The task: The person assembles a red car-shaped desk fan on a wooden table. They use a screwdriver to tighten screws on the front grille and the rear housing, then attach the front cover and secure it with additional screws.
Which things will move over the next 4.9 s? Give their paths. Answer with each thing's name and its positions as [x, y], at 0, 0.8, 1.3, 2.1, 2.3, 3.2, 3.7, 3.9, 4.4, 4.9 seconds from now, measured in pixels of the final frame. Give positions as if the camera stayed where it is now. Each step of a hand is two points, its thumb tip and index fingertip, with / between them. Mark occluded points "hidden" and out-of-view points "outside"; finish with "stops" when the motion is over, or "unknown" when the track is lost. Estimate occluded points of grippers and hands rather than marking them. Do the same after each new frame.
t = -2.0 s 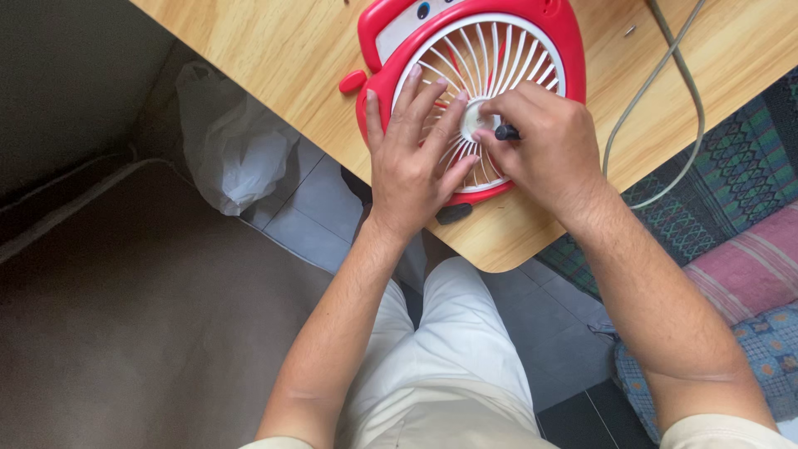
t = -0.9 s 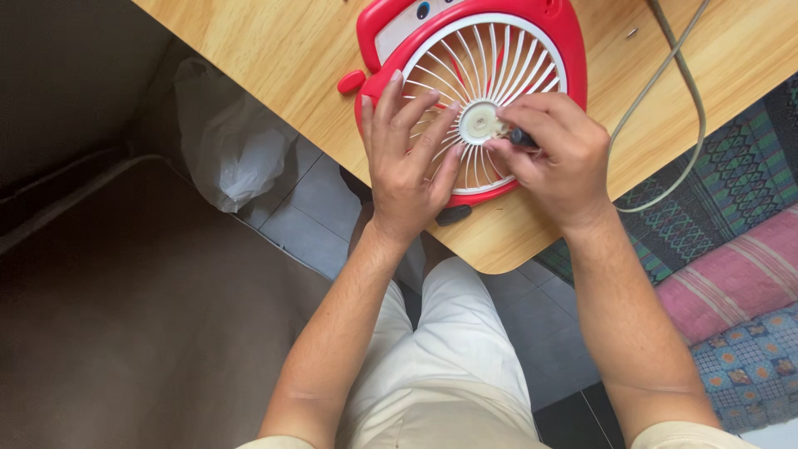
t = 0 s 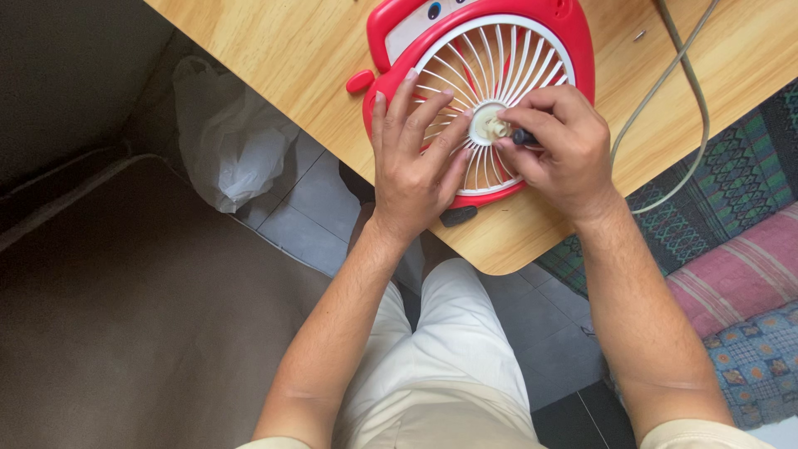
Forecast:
small black-handled screwdriver: [521, 136] [505, 139] [620, 123] [540, 143] [531, 150] [520, 142] [520, 148] [520, 151] [517, 146] [513, 142]
left hand: [466, 149]/[469, 116] [483, 143]/[478, 112] [491, 137]/[486, 122] [492, 135]/[487, 120] [491, 135]/[487, 121] [489, 130]/[483, 122] [491, 133]/[488, 114] [502, 146]/[504, 120] [516, 143]/[524, 127] [488, 132]/[489, 114]
right hand: [500, 138]/[507, 112] [514, 135]/[490, 115] [611, 129]/[597, 103] [514, 150]/[537, 128] [505, 156]/[525, 133] [493, 144]/[534, 136] [510, 147]/[535, 151] [502, 154]/[534, 154] [535, 166]/[535, 152] [516, 160]/[549, 167]

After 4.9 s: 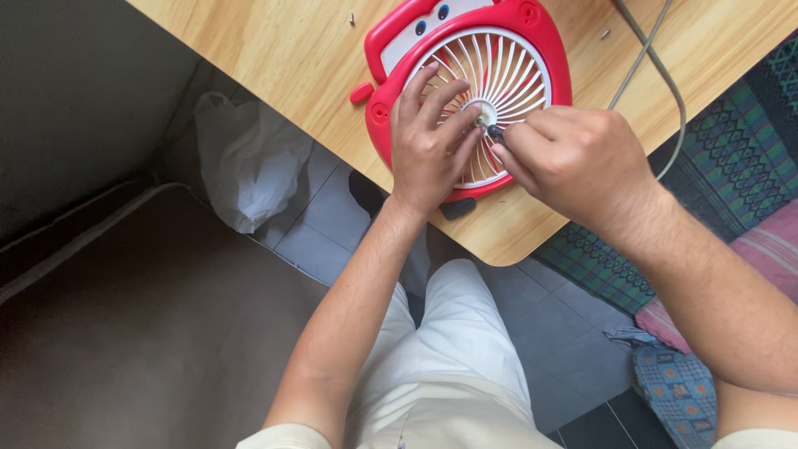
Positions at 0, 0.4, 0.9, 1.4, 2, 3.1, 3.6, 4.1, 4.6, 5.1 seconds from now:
small black-handled screwdriver: [496, 132] [490, 124] [517, 138] [494, 128] [503, 121] [486, 128] [494, 124] hidden hidden hidden
right hand: [501, 148]/[529, 151] [499, 140]/[514, 121] [522, 152]/[532, 139] [499, 123]/[522, 130] [509, 100]/[522, 106] [507, 143]/[512, 141] [514, 133]/[522, 122] [500, 137]/[498, 121] [504, 139]/[499, 118] [503, 143]/[504, 129]

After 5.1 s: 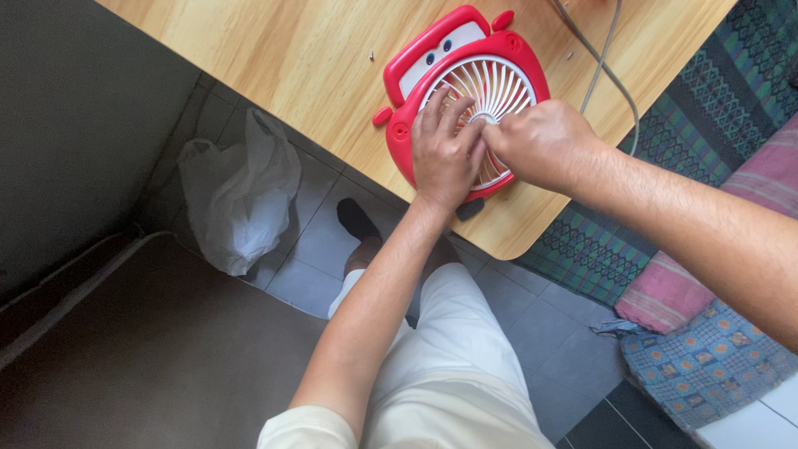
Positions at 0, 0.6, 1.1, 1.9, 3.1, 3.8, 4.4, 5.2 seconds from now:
left hand: [482, 138]/[481, 125] [493, 136]/[497, 121] [503, 136]/[500, 124] [500, 141]/[503, 128] [505, 143]/[512, 123] [502, 139]/[510, 125] [502, 139]/[502, 131] [486, 141]/[482, 113]
right hand: [506, 146]/[504, 135] [499, 125]/[492, 101] [528, 148]/[523, 129] [525, 151]/[521, 139] [510, 147]/[533, 138] [516, 144]/[530, 138] [531, 149]/[524, 133] [503, 145]/[520, 137]

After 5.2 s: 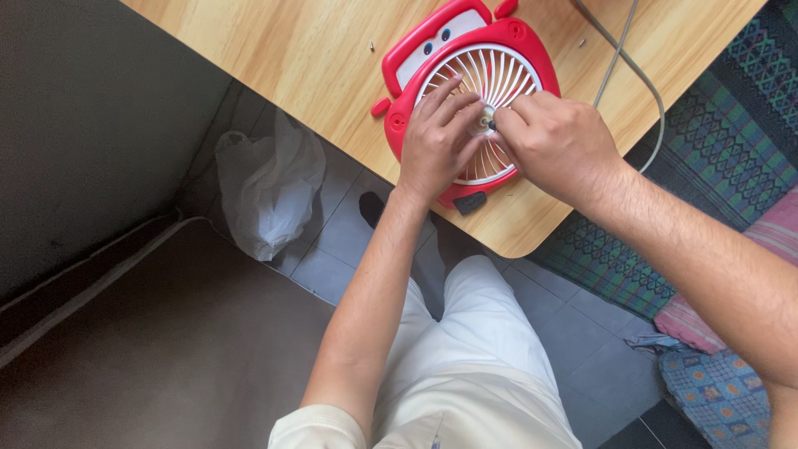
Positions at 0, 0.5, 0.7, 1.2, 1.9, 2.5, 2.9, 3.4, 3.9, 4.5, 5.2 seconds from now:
red car-shaped fan front cover with white grille: [471, 102] [472, 103] [474, 104] [479, 108] [479, 108] [480, 97] [507, 80] [576, 47] [628, 50] [593, 32] [544, 29]
small black-handled screwdriver: [493, 125] [494, 122] [495, 121] [508, 131] [496, 126] [576, 119] [693, 146] outside outside outside outside
left hand: [486, 133]/[481, 104] [455, 141]/[425, 98] [455, 140]/[429, 97] [405, 133]/[368, 113] [380, 140]/[356, 120] [447, 140]/[481, 115] [520, 132]/[539, 93] [619, 118]/[644, 73] outside [670, 124]/[739, 55] [579, 105]/[628, 36]
right hand: [496, 137]/[513, 127] [507, 138]/[512, 138] [494, 115]/[511, 119] [519, 142]/[519, 139] [480, 132]/[494, 118] [556, 120]/[570, 107] [654, 144]/[678, 124] outside outside outside outside

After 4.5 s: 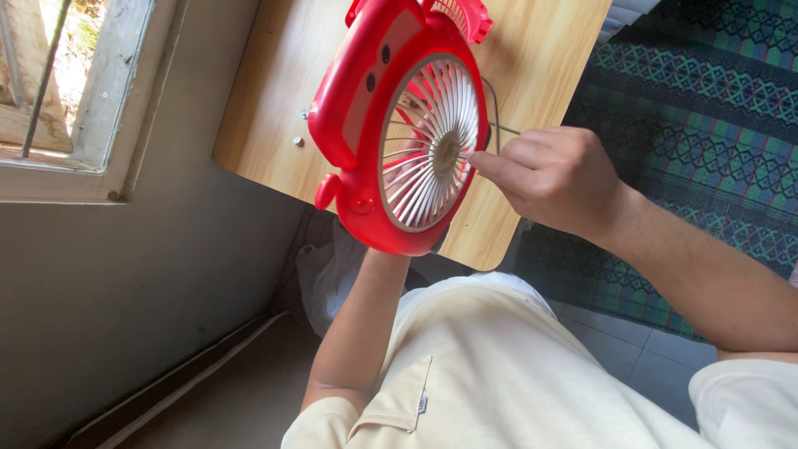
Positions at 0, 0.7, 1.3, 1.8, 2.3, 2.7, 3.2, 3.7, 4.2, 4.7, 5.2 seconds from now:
red car-shaped fan front cover with white grille: [409, 131] [406, 134] [405, 140] [417, 145] [401, 145] [408, 146] [397, 166] [401, 166] [389, 167] [436, 148] [450, 126]
small black-handled screwdriver: [471, 156] [455, 148] [481, 158] [464, 162] [440, 165] [458, 168] [427, 180] [451, 198] [494, 176] hidden hidden
left hand: [402, 153]/[422, 127] [395, 157]/[413, 130] [405, 157]/[418, 130] [402, 176]/[418, 158] [390, 168]/[403, 153] [390, 179]/[404, 164] [382, 180]/[401, 163] [403, 192]/[408, 205] [372, 179]/[392, 168] [422, 144]/[434, 133] [445, 122]/[454, 111]
right hand: [492, 167]/[478, 160] [491, 160]/[465, 147] [471, 168]/[464, 152] [472, 170]/[465, 161] [471, 174]/[448, 158] [452, 166]/[448, 162] [450, 192]/[432, 179] [439, 185]/[430, 194] [500, 177]/[489, 179] [487, 141]/[483, 138] [479, 134]/[470, 129]

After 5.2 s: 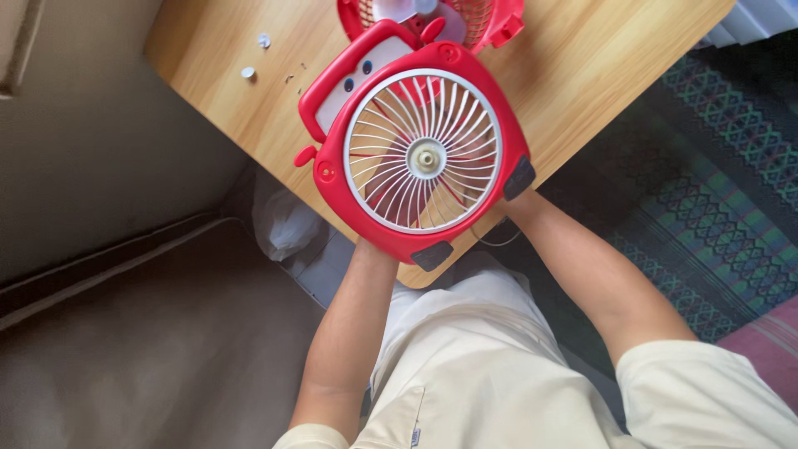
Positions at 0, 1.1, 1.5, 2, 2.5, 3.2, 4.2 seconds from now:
red car-shaped fan front cover with white grille: [416, 143] [456, 111] [423, 147] [358, 220] [395, 222] [419, 266] [418, 236]
round red hub cap: hidden [553, 64] [456, 193] [395, 279] [375, 344] [415, 340] [428, 305]
left hand: [398, 155]/[415, 143] [442, 109]/[463, 91] [401, 156]/[418, 132] [345, 247]/[364, 199] [382, 230]/[405, 202] [389, 269]/[417, 252] [388, 234]/[414, 217]
right hand: [452, 158]/[444, 148] [553, 77]/[558, 54] [451, 209]/[465, 181] [391, 293]/[402, 276] [371, 376]/[420, 324] [401, 355]/[431, 339] [420, 325]/[450, 292]

